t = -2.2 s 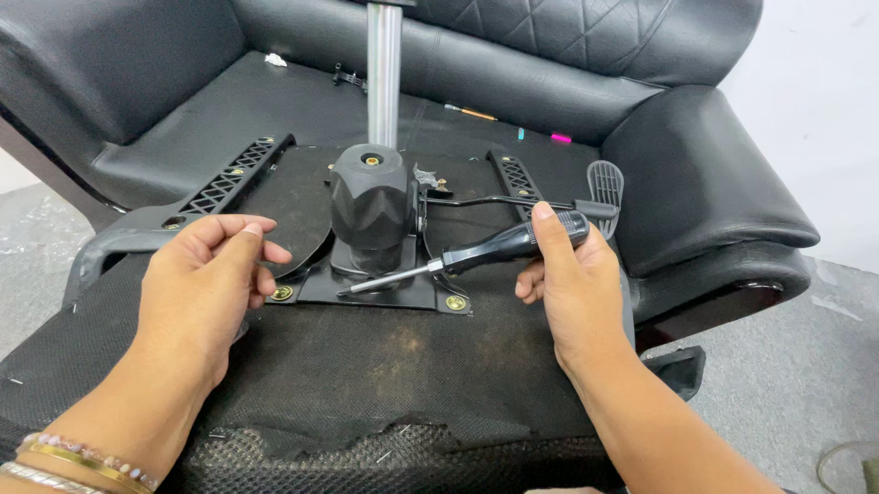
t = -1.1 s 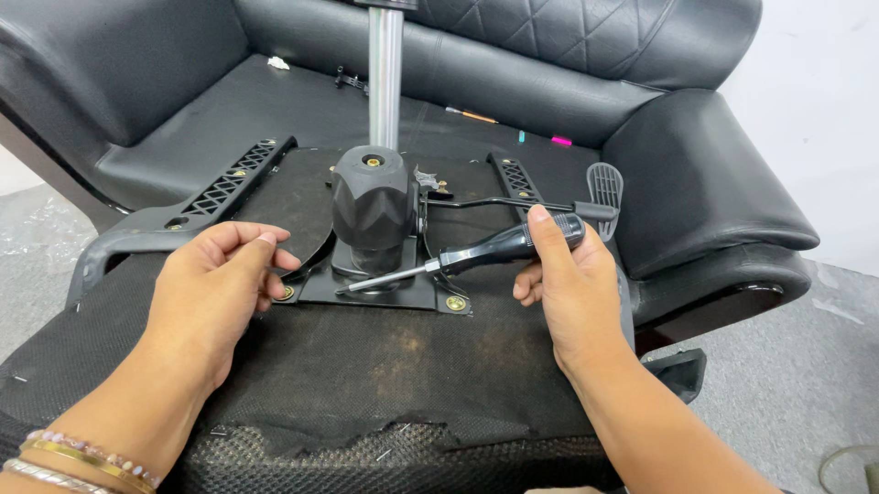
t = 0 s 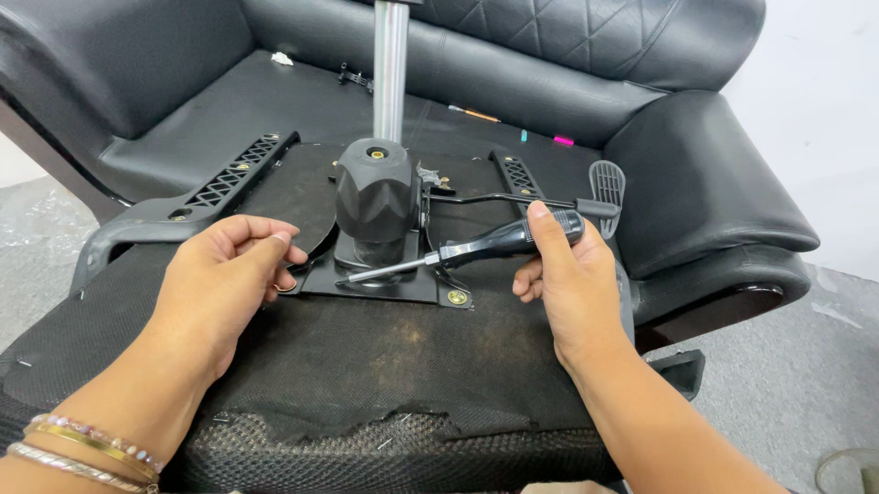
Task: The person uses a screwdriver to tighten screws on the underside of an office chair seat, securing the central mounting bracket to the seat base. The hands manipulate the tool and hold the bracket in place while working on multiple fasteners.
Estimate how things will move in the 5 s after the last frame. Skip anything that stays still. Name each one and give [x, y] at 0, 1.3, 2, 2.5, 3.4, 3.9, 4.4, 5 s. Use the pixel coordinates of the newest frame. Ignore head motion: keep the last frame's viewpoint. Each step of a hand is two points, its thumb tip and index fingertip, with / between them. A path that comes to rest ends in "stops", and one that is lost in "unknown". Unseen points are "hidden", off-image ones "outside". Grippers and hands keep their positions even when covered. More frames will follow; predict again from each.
black-handled screwdriver: [470, 251] [518, 207] [526, 152] [529, 142] [532, 133] [524, 130] [524, 128] [511, 122]
brass screw: [457, 296] [457, 296] [457, 296] [457, 296] [467, 273] stops
left hand: [281, 238]/[296, 235] [283, 248]/[295, 216] [334, 266]/[345, 250] [359, 272]/[373, 253] [417, 285]/[422, 258] [413, 279]/[418, 256] [402, 267]/[407, 249] [401, 269]/[406, 251]
right hand: [539, 208]/[529, 229] [632, 143]/[585, 169] [568, 18]/[552, 69] [542, 86]/[544, 86] [536, 75]/[549, 76] [522, 71]/[537, 67] [521, 72]/[534, 63] [505, 73]/[522, 60]

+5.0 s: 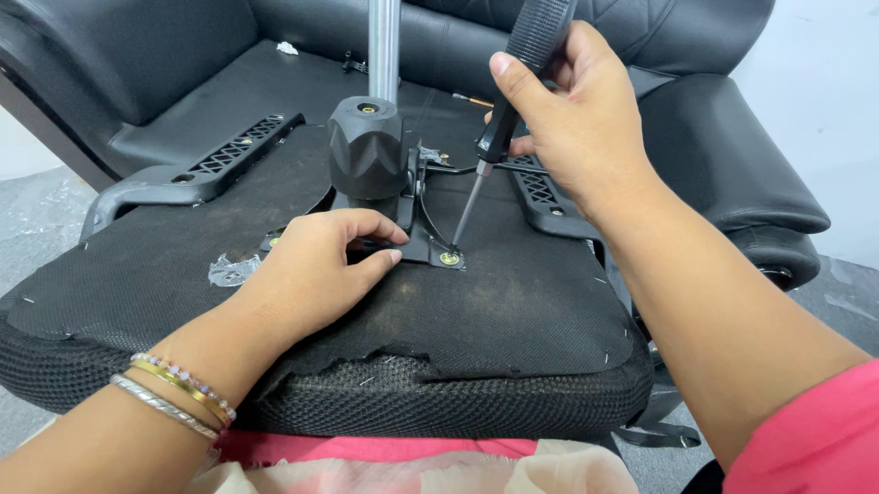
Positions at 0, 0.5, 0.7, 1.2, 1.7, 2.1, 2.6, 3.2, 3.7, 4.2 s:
right hand: [499, 63]/[517, 51] [492, 83]/outside [472, 81]/outside [505, 52]/[529, 7] [505, 64]/outside [519, 66]/outside [508, 56]/outside [472, 71]/[502, 5] [519, 6]/[524, 3] [534, 8]/[510, 5]

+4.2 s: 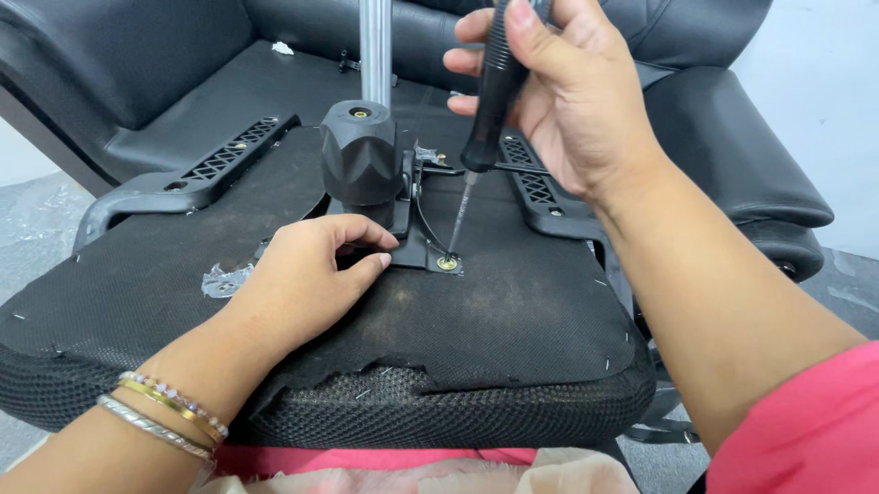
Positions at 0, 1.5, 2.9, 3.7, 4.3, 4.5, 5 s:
right hand: [522, 3]/[498, 1] outside/[497, 5] [504, 16]/[505, 11] [502, 12]/outside [522, 6]/outside [498, 7]/outside outside

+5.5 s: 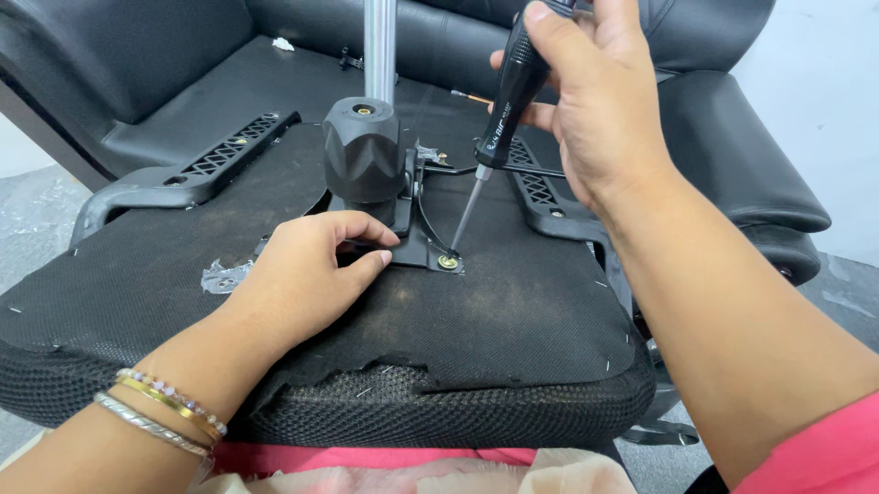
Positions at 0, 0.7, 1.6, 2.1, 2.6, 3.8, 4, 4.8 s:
black-handled screwdriver: [505, 117] [539, 135] [551, 142] [544, 135] [539, 133] [547, 132] [541, 131] [537, 133]
right hand: [539, 15]/outside [603, 57]/[627, 11] [603, 87]/[654, 34] [578, 72]/[634, 4] [568, 70]/outside [601, 70]/[646, 6] [571, 66]/[628, 18] [588, 69]/[620, 10]

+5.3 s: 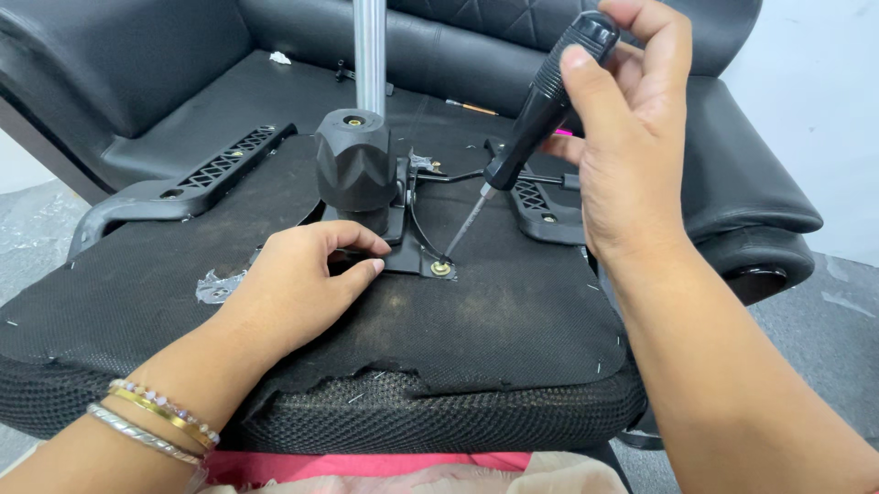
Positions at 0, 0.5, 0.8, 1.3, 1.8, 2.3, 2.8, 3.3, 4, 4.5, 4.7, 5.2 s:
black-handled screwdriver: [526, 137] [529, 136] [528, 136] [522, 134] [531, 139] [542, 142] [547, 146] [538, 144] [523, 130] stops
left hand: [377, 267]/[381, 253] [375, 267]/[380, 253] [375, 267]/[380, 253] [376, 266]/[382, 252] [375, 266]/[382, 252] [378, 269]/[382, 253] [382, 270]/[382, 253] [418, 284]/[415, 247] [443, 275]/[428, 262] stops
right hand: [569, 54]/[604, 4] [559, 46]/[591, 5] [588, 55]/[607, 13] [566, 60]/[598, 8] [575, 67]/outside [607, 80]/[633, 14] [617, 83]/[656, 5] [598, 82]/[633, 38] [575, 64]/[602, 6] [566, 71]/outside [538, 68]/[589, 9] [551, 61]/[612, 10]

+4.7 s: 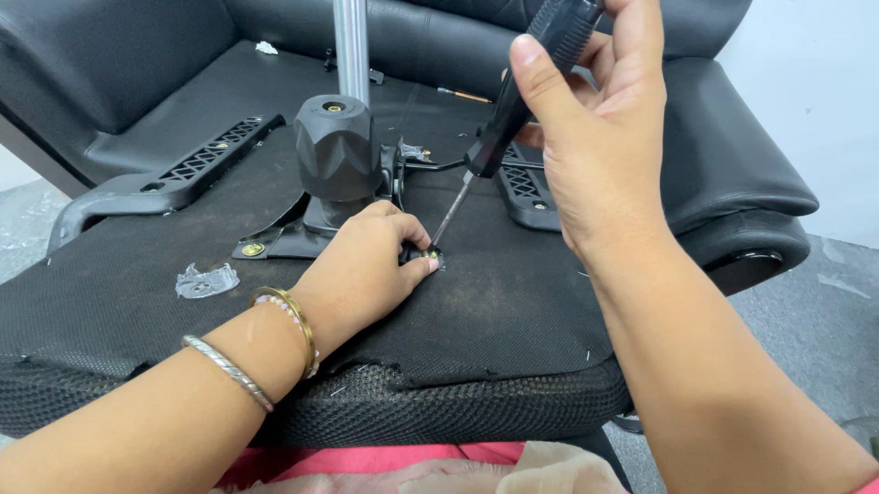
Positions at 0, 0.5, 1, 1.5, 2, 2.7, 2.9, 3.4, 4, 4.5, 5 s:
black-handled screwdriver: [507, 117] [509, 116] [511, 121] [580, 145] [543, 214] [540, 223] stops
left hand: [434, 265]/[423, 249] [433, 265]/[422, 250] [430, 262]/[422, 253] [432, 266]/[412, 253] [421, 257]/[426, 247] [422, 260]/[425, 249] [427, 259]/[412, 250] [422, 256]/[421, 248] [425, 261]/[406, 254] stops
right hand: [522, 51]/outside [535, 44]/outside [519, 42]/outside [669, 70]/[717, 57] [617, 183]/[626, 193] [611, 197]/[600, 194] [610, 195]/[600, 194] [609, 194]/[603, 195] [608, 193]/[603, 193] [608, 194]/[607, 194] [609, 193]/[613, 193]

